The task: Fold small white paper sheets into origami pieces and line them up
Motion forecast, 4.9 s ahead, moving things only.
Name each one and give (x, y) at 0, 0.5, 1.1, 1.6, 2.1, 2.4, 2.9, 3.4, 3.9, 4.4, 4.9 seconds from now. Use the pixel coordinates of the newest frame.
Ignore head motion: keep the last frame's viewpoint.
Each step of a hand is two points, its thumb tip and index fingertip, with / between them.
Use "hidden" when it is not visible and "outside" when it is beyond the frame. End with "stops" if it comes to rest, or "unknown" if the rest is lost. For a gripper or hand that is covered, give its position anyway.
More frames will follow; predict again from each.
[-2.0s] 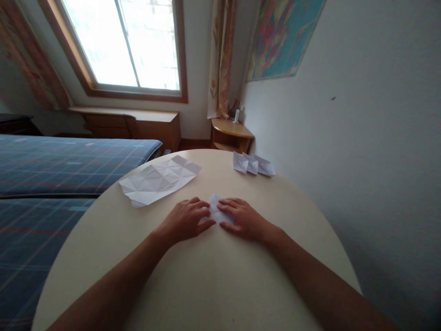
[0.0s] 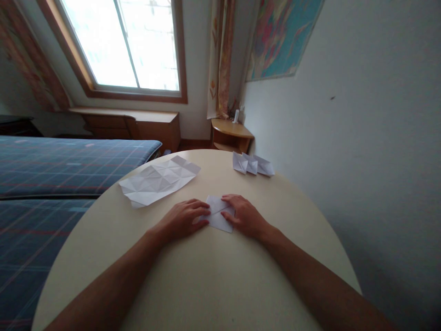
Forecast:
white origami paper boat: (216, 211) (217, 210) (216, 210) (214, 204) (215, 199) (214, 195) (216, 202) (217, 202) (217, 203) (217, 202) (217, 205)
left hand: (207, 221)/(212, 216) (206, 221)/(211, 214) (205, 225)/(206, 214) (205, 217)/(206, 210) (200, 205)/(204, 203) (197, 197)/(198, 196) (197, 200)/(202, 197) (196, 202)/(210, 195) (205, 204)/(207, 199) (206, 206)/(210, 205) (210, 209)/(212, 212)
right hand: (223, 213)/(220, 200) (235, 200)/(231, 197) (233, 201)/(226, 195) (232, 200)/(229, 197) (231, 196)/(231, 197) (232, 194)/(231, 195) (232, 193)/(231, 193) (235, 194)/(228, 192) (230, 196)/(231, 194) (222, 207)/(221, 201) (221, 208)/(219, 209)

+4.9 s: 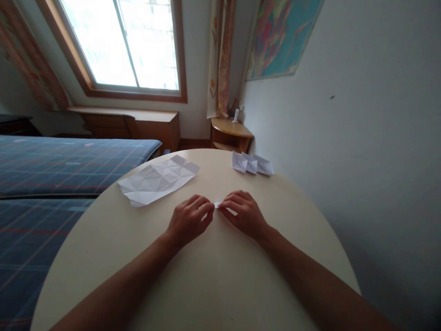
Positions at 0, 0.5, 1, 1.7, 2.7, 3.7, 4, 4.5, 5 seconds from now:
left hand: (209, 209)/(211, 212) (211, 210)/(213, 213) (206, 207)/(207, 211) (206, 207)/(207, 209) (207, 209)/(208, 212) (199, 200)/(200, 201) (198, 198)/(198, 200) (202, 202)/(203, 204) (209, 210)/(211, 213)
right hand: (221, 208)/(218, 209) (219, 210)/(218, 211) (221, 209)/(220, 210) (224, 208)/(222, 209) (222, 208)/(221, 209) (231, 201)/(231, 201) (230, 200)/(231, 200) (228, 202)/(227, 200) (221, 209)/(220, 210)

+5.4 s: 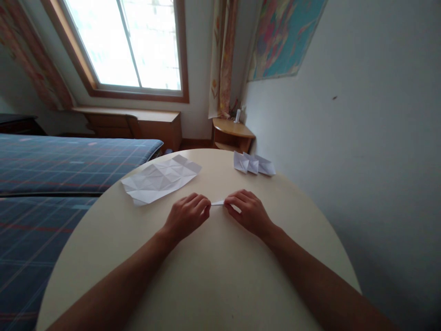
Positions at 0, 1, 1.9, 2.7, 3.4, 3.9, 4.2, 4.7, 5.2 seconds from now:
left hand: (206, 205)/(208, 209) (209, 207)/(211, 210) (205, 202)/(206, 202) (214, 203)/(207, 189) (218, 207)/(217, 192) (216, 208)/(218, 193) (215, 208)/(217, 193) (213, 207)/(216, 193) (210, 207)/(218, 194)
right hand: (227, 205)/(225, 205) (224, 207)/(222, 209) (228, 204)/(227, 206) (224, 205)/(224, 203) (217, 214)/(214, 194) (218, 214)/(216, 193) (219, 214)/(215, 193) (225, 207)/(217, 193) (229, 201)/(219, 194)

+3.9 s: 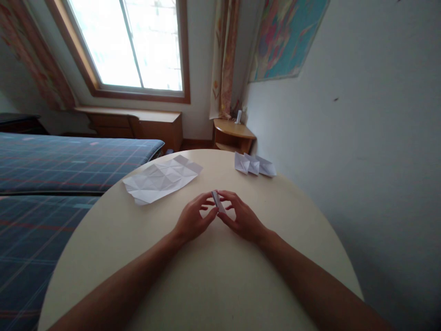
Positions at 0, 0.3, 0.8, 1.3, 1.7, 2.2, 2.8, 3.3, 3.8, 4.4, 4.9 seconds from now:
left hand: (217, 208)/(219, 194) (216, 208)/(219, 194) (214, 207)/(218, 193) (211, 208)/(220, 195) (211, 208)/(221, 197) (212, 205)/(215, 197) (213, 205)/(214, 197) (212, 200)/(209, 201) (213, 201)/(213, 195) (210, 198)/(210, 195) (210, 198)/(210, 196)
right hand: (220, 214)/(217, 193) (220, 214)/(217, 194) (226, 208)/(218, 194) (231, 202)/(221, 195) (232, 200)/(222, 200) (230, 202)/(224, 193) (220, 211)/(223, 191) (222, 205)/(221, 198) (224, 203)/(221, 203) (226, 200)/(224, 204) (227, 201)/(226, 203)

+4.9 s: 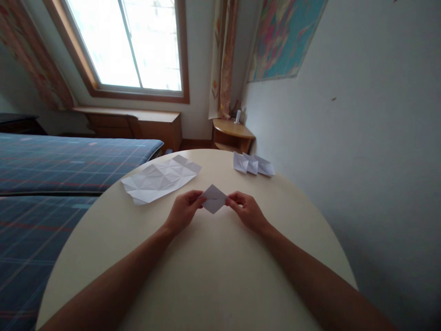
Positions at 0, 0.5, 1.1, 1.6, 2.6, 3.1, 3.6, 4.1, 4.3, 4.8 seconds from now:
left hand: (208, 197)/(208, 196) (208, 197)/(205, 197) (210, 201)/(208, 201) (207, 196)/(205, 197) (207, 201)/(208, 200) (213, 207)/(215, 207) (209, 204)/(212, 205) (208, 202)/(209, 200) (207, 200)/(207, 196) (210, 205)/(214, 204)
right hand: (226, 200)/(224, 202) (225, 201)/(224, 202) (222, 205)/(221, 206) (224, 200)/(223, 203) (225, 205)/(224, 191) (221, 207)/(220, 206) (224, 204)/(221, 204) (227, 202)/(224, 201) (230, 199)/(228, 199) (222, 207)/(220, 205)

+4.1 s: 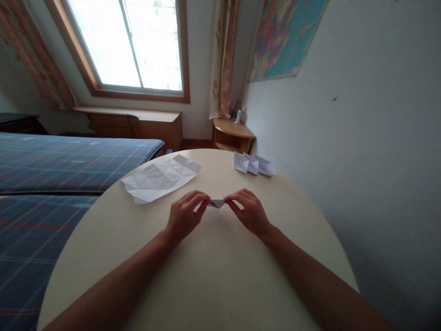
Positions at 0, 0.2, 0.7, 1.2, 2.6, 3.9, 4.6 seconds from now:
left hand: (208, 201)/(209, 199) (207, 199)/(207, 195) (211, 204)/(214, 204) (214, 207)/(217, 205) (203, 196)/(205, 194) (189, 195)/(195, 195) (209, 208)/(212, 211)
right hand: (227, 201)/(225, 201) (230, 198)/(228, 199) (223, 207)/(220, 204) (222, 207)/(219, 206) (232, 197)/(230, 196) (241, 193)/(236, 195) (236, 196)/(231, 194)

